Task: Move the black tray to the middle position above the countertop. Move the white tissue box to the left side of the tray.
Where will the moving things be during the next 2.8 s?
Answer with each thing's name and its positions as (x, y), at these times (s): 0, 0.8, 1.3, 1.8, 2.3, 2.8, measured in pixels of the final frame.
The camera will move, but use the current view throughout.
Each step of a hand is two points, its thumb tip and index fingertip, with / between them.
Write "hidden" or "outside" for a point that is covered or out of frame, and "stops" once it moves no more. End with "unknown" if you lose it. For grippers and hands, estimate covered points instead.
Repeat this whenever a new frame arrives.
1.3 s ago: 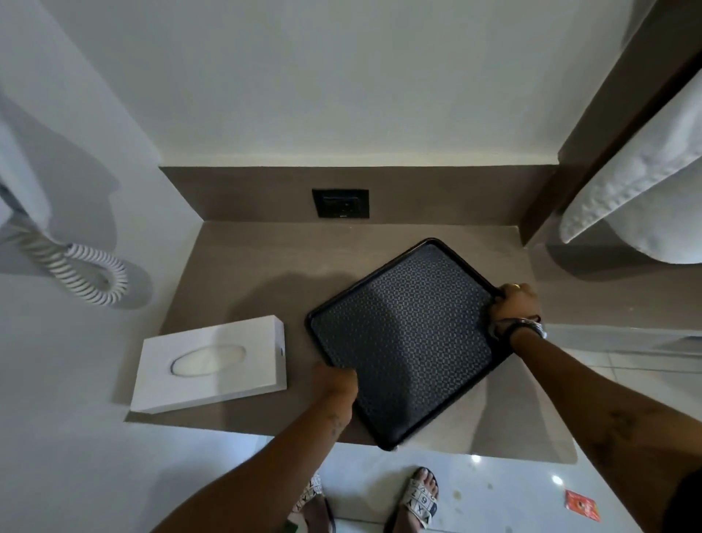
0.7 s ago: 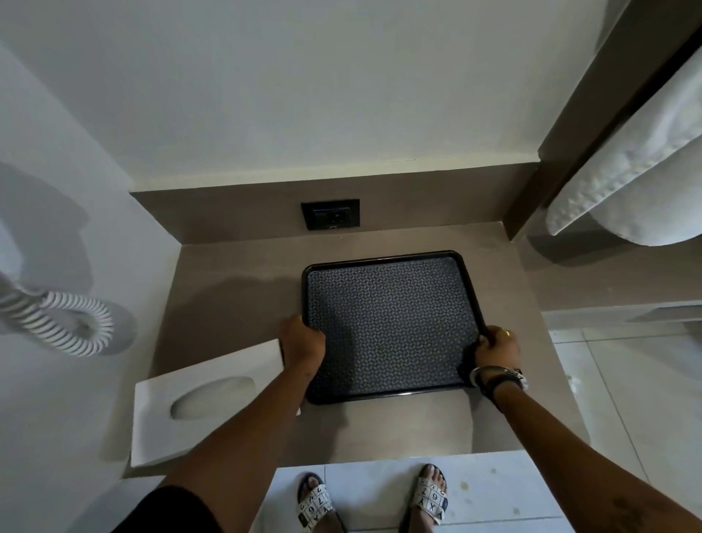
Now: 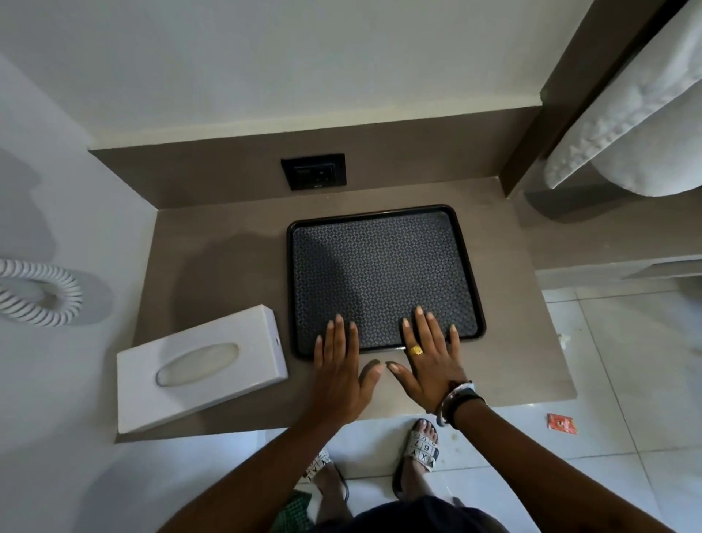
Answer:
black rectangular tray: (382, 280) (374, 248) stops
white tissue box: (200, 367) (200, 367) (204, 363) (184, 324) (177, 261) (167, 262)
left hand: (379, 365)/(352, 329) (370, 313)/(346, 278) (218, 410)/(209, 315) (217, 342)/(166, 278) (214, 255)/(143, 240) (226, 284)/(198, 242)
right hand: (391, 361)/(406, 323) (377, 315)/(389, 280) (302, 410)/(306, 350) stops

